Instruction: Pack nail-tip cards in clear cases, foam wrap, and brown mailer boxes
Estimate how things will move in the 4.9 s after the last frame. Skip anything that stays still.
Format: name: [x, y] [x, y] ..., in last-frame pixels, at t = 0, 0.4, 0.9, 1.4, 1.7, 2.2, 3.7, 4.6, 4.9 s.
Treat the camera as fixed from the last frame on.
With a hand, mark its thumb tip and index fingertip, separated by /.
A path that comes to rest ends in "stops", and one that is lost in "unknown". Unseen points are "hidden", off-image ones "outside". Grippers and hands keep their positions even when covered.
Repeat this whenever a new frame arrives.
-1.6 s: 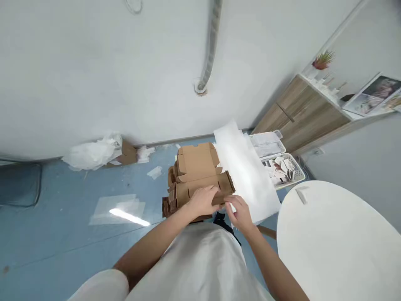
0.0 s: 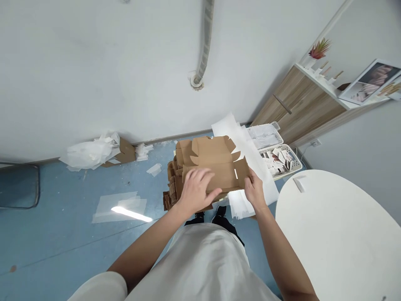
brown cardboard mailer box: [216, 169] [262, 180] [335, 256] [326, 267] [322, 262] [325, 264] [322, 261] [313, 257] [314, 258]
left hand: [219, 189]/[215, 176] [234, 180]/[226, 163] [297, 234]/[302, 224] [299, 241]/[304, 235] [297, 239]/[301, 226] [298, 262]/[309, 261] [298, 256]/[322, 252] [292, 235]/[293, 231] [300, 247]/[297, 236]
right hand: [247, 179]/[244, 166] [293, 208]/[298, 194] outside/[362, 296] outside outside [353, 300]/outside [327, 283]/[349, 280] [302, 281]/[327, 272] [299, 278]/[326, 270]

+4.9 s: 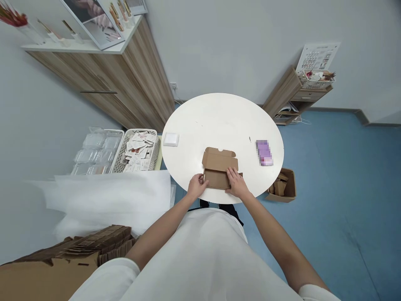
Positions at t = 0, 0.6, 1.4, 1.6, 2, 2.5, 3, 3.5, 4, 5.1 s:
brown cardboard mailer box: [218, 172] [217, 173] [216, 172] [216, 172] [218, 172] [216, 171] [219, 170] [222, 167] [225, 158] [225, 156]
left hand: [207, 181]/[203, 175] [203, 178]/[204, 177] [209, 193]/[206, 168] [210, 192]/[207, 167] [211, 191]/[207, 167] [212, 191]/[207, 167] [214, 190]/[208, 166] [208, 181]/[205, 173] [211, 174]/[211, 167] [195, 169]/[192, 165]
right hand: [226, 191]/[226, 169] [224, 196]/[225, 170] [224, 195]/[224, 169] [224, 192]/[226, 167] [240, 179]/[242, 175] [232, 179]/[232, 174] [232, 181]/[232, 179] [237, 178]/[238, 173] [240, 168]/[237, 165] [222, 170]/[221, 165]

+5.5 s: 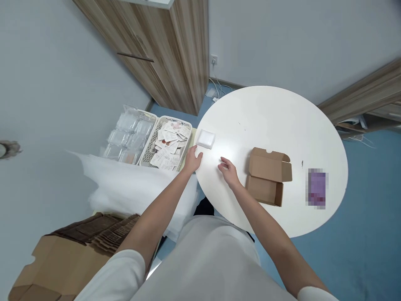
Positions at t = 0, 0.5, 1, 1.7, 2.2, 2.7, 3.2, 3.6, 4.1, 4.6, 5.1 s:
brown cardboard mailer box: [267, 179] [267, 179] [267, 179] [267, 179] [267, 179] [267, 179] [271, 181] [270, 190] [269, 194] [270, 198] [269, 194]
small white foam-wrapped case: [206, 139] [207, 141] [221, 166] [265, 188] [264, 189] [264, 192] [264, 192] [264, 192] [264, 192] [264, 192] hidden
left hand: [201, 153]/[196, 145] [202, 146]/[202, 141] [215, 170]/[212, 165] [260, 194]/[258, 185] [264, 198]/[260, 191] [242, 164]/[242, 165] [250, 164]/[255, 165] [248, 175]/[253, 177] [253, 175]/[251, 182] [262, 185]/[252, 189] [259, 184]/[248, 184]
right hand: [219, 165]/[221, 158] [212, 149]/[213, 143] [227, 177]/[227, 168] [270, 204]/[269, 191] [267, 203]/[265, 192] [308, 183]/[292, 177] [305, 174]/[285, 168] [298, 189]/[286, 182] [298, 189]/[281, 189] [296, 193]/[286, 195] [290, 193]/[283, 193]

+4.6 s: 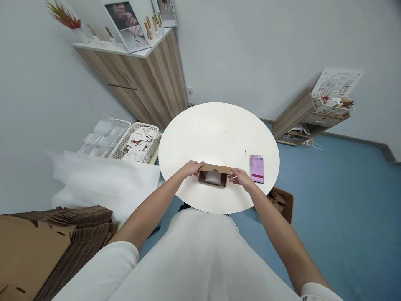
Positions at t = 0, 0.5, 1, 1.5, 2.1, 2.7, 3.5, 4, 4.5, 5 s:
brown cardboard mailer box: [214, 175] [215, 172] [215, 173] [215, 172] [213, 174] [213, 173] [213, 171] [213, 175] [211, 181] [209, 182]
left hand: [205, 163]/[202, 170] [205, 165]/[201, 169] [205, 176]/[199, 170] [200, 180]/[201, 171] [200, 186]/[202, 171] [201, 170]/[202, 171] [201, 170]/[202, 165] [200, 172]/[202, 166] [196, 181]/[198, 174] [196, 191]/[196, 177]
right hand: [232, 168]/[229, 173] [228, 169]/[227, 173] [227, 177]/[230, 176] [227, 183]/[230, 175] [225, 184]/[229, 175] [228, 172]/[225, 172] [229, 167]/[227, 174] [228, 173]/[226, 174] [225, 187]/[226, 179] [219, 196]/[223, 186]

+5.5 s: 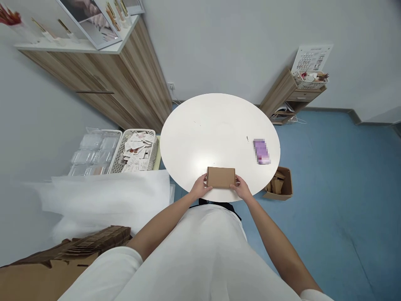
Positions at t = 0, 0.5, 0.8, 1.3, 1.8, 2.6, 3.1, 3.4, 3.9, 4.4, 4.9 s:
brown cardboard mailer box: [221, 177] [220, 177] [224, 174] [283, 177] [325, 179] hidden hidden hidden hidden hidden hidden
left hand: [212, 188]/[208, 174] [212, 182]/[206, 172] [215, 175]/[211, 166] [276, 179]/[269, 165] [318, 178]/[311, 167] [247, 174]/[241, 163] [188, 208]/[181, 199] [175, 203]/[168, 195] [146, 179]/[143, 173] [141, 166]/[141, 163] [140, 163]/[144, 163]
right hand: [231, 186]/[232, 175] [233, 180]/[237, 174] [236, 174]/[237, 168] [297, 183]/[294, 179] [332, 189]/[335, 187] [272, 172]/[268, 165] [207, 193]/[199, 189] [197, 185]/[190, 184] [165, 178]/[159, 178] [145, 163]/[140, 159] [148, 163]/[144, 161]

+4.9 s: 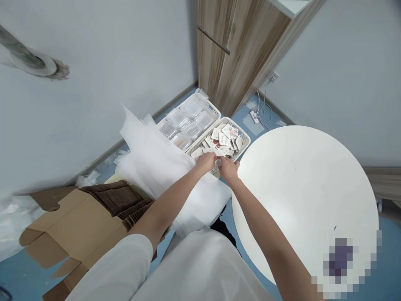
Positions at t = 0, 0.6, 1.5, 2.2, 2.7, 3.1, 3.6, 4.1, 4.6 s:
card of pink nail tips: [217, 162] [224, 162] [317, 272] [329, 293] [323, 283] [307, 269] [282, 236] [251, 196] [244, 185]
left hand: [214, 159]/[216, 160] [221, 161]/[221, 161] [308, 276]/[308, 274] [325, 285]/[323, 272] [323, 275]/[315, 267] [309, 262]/[303, 255] [276, 240]/[281, 222] [246, 197]/[247, 184] [238, 188]/[241, 176]
right hand: [222, 166]/[219, 160] [232, 165]/[234, 156] [323, 295]/[326, 267] [350, 293]/[320, 278] outside/[323, 271] [312, 287]/[320, 263] [285, 253]/[292, 234] [254, 210]/[260, 195] [246, 195]/[251, 182]

